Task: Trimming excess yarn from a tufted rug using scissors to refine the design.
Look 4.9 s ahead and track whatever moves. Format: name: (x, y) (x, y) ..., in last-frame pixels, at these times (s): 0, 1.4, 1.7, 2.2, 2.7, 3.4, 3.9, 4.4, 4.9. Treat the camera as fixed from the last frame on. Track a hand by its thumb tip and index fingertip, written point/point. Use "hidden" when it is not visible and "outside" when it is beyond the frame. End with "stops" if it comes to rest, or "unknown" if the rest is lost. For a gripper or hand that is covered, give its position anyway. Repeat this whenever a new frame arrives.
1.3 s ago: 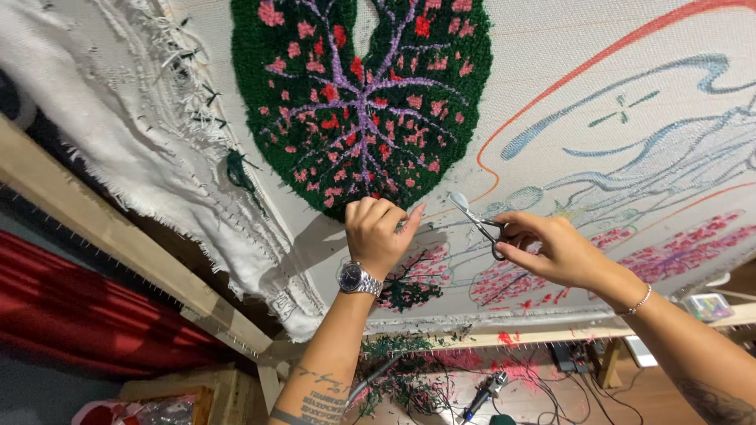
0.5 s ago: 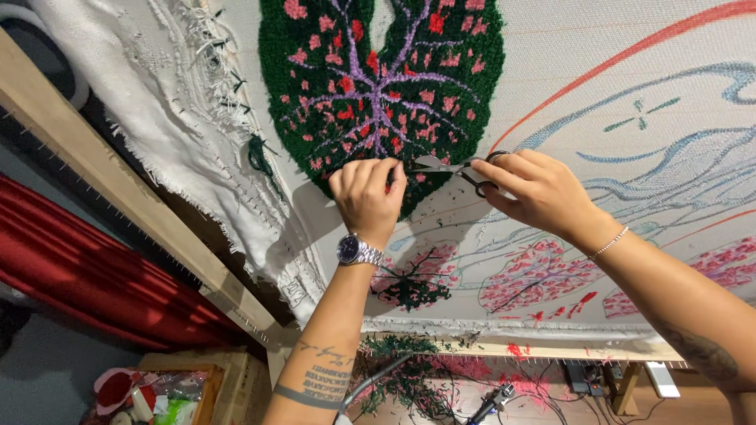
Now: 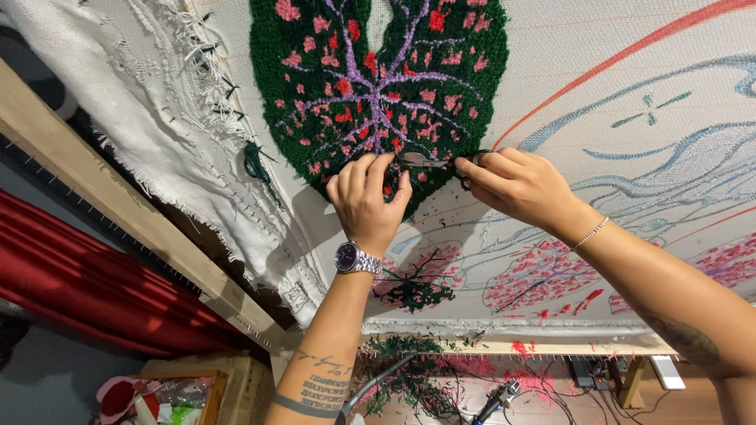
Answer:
black-handled duckbill scissors: (442, 164) (435, 178) (439, 180) (439, 179) (441, 184) (440, 183) (439, 181) (432, 176) (435, 172)
left hand: (404, 173)/(389, 155) (390, 178)/(388, 131) stops
right hand: (472, 186)/(457, 162) (448, 204)/(446, 180) (453, 205)/(446, 184) (457, 203)/(449, 184) (460, 208)/(449, 186) (461, 206)/(449, 187) (457, 204)/(448, 185) (450, 199)/(441, 178) (453, 196)/(448, 173)

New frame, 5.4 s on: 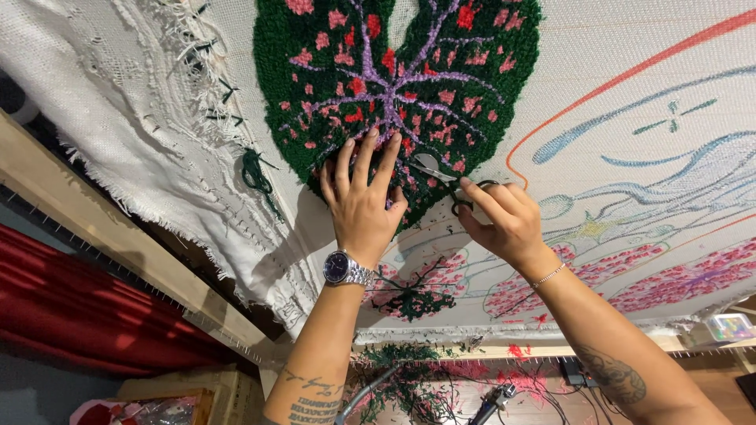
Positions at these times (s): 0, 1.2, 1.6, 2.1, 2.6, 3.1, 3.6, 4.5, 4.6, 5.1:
black-handled duckbill scissors: (448, 178) (437, 192) (424, 190) (423, 200) (426, 206) (427, 206) (428, 199) (424, 199) stops
left hand: (391, 187)/(397, 138) (393, 182)/(391, 136) (384, 183)/(384, 139) (384, 188)/(383, 143) stops
right hand: (464, 205)/(462, 180) (444, 219)/(450, 195) (428, 217)/(434, 194) (423, 226)/(432, 206) (423, 229)/(430, 213) (425, 230)/(431, 212) (430, 221)/(432, 204) (423, 223)/(428, 204) stops

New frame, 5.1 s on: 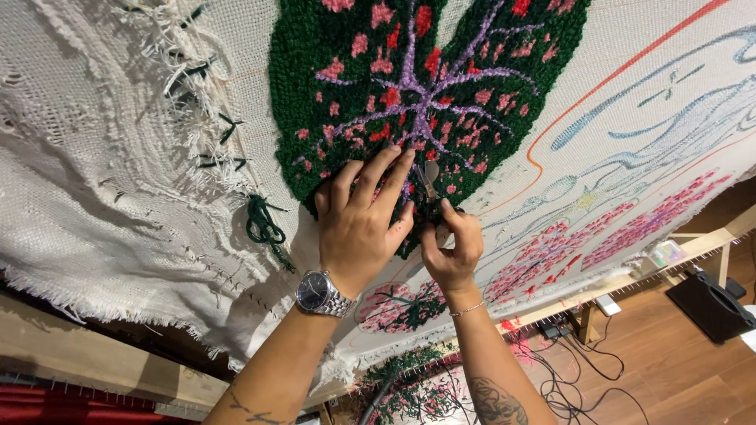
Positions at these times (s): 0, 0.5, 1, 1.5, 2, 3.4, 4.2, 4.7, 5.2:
black-handled duckbill scissors: (431, 196) (428, 196) (426, 196) (435, 197) (433, 198) (450, 230) (464, 215) (431, 197) (426, 192)
left hand: (409, 204)/(411, 155) (409, 204)/(410, 155) (408, 207)/(410, 156) (409, 207)/(411, 156) (409, 207)/(411, 159) (414, 208)/(421, 170) (417, 178)/(417, 147) (390, 183)/(417, 136) (388, 182)/(416, 137)
right hand: (434, 223)/(444, 202) (429, 223)/(440, 203) (419, 224)/(433, 207) (433, 223)/(446, 206) (431, 225)/(444, 206) (453, 253)/(472, 231) (467, 253)/(486, 211) (429, 229)/(443, 209) (423, 227)/(436, 207)

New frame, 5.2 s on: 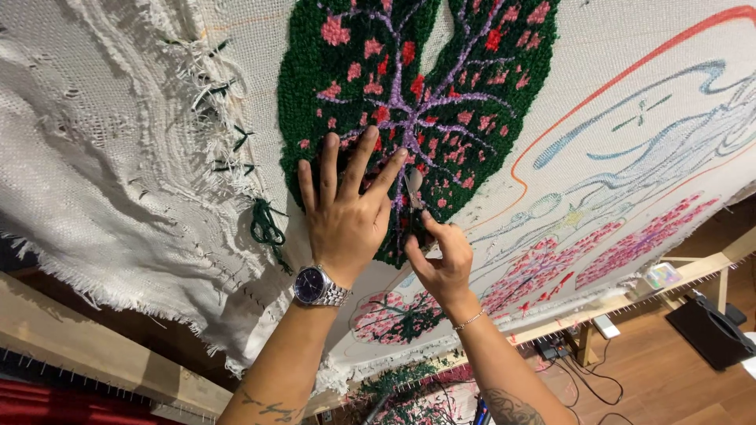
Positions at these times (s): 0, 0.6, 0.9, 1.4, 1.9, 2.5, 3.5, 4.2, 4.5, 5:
black-handled duckbill scissors: (417, 204) (416, 203) (417, 203) (416, 201) (414, 200) (409, 207) (410, 215) (411, 207) (432, 204) (432, 202)
right hand: (414, 236)/(425, 217) (410, 231)/(422, 212) (413, 232)/(422, 216) (415, 231)/(423, 215) (413, 229)/(421, 212) (406, 237)/(419, 218) (408, 243)/(419, 223) (411, 237)/(419, 221) (430, 232)/(443, 213) (432, 228)/(440, 213)

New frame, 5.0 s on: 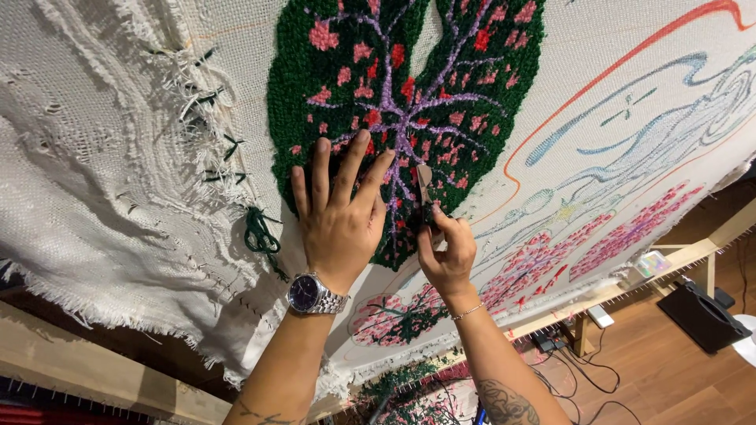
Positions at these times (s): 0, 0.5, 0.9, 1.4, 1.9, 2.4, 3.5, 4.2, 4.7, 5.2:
right hand: (426, 227)/(434, 211) (425, 226)/(435, 209) (429, 219)/(435, 201) (435, 215)/(440, 198) (432, 212)/(437, 191) (429, 217)/(437, 197) (432, 219)/(433, 202) (427, 217)/(429, 198) (436, 209)/(436, 193) (430, 214)/(437, 194)

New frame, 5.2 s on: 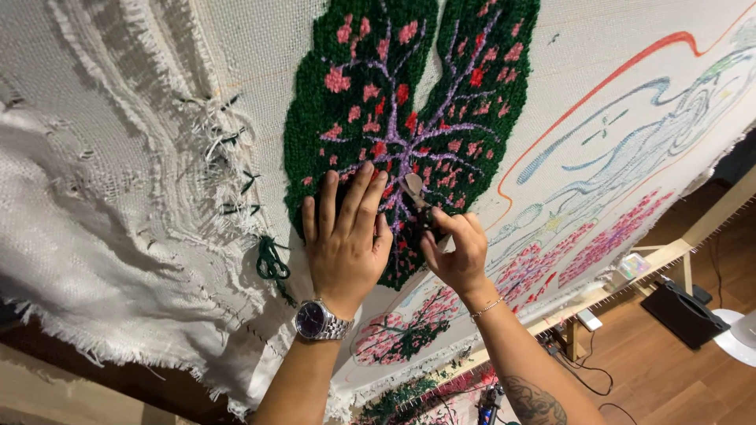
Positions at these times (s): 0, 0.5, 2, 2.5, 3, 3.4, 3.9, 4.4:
black-handled duckbill scissors: (421, 205) (439, 228) (499, 189) (497, 185) stops
left hand: (380, 216)/(378, 175) (391, 209)/(384, 179) (491, 248)/(489, 232) (478, 239)/(481, 213) (474, 238)/(477, 212) stops
right hand: (429, 229)/(435, 211) (443, 252)/(455, 227) (510, 210)/(518, 188) (511, 203)/(517, 183) (514, 203)/(519, 182) (513, 195)/(513, 181) (513, 196)/(514, 179) (514, 196)/(519, 177)

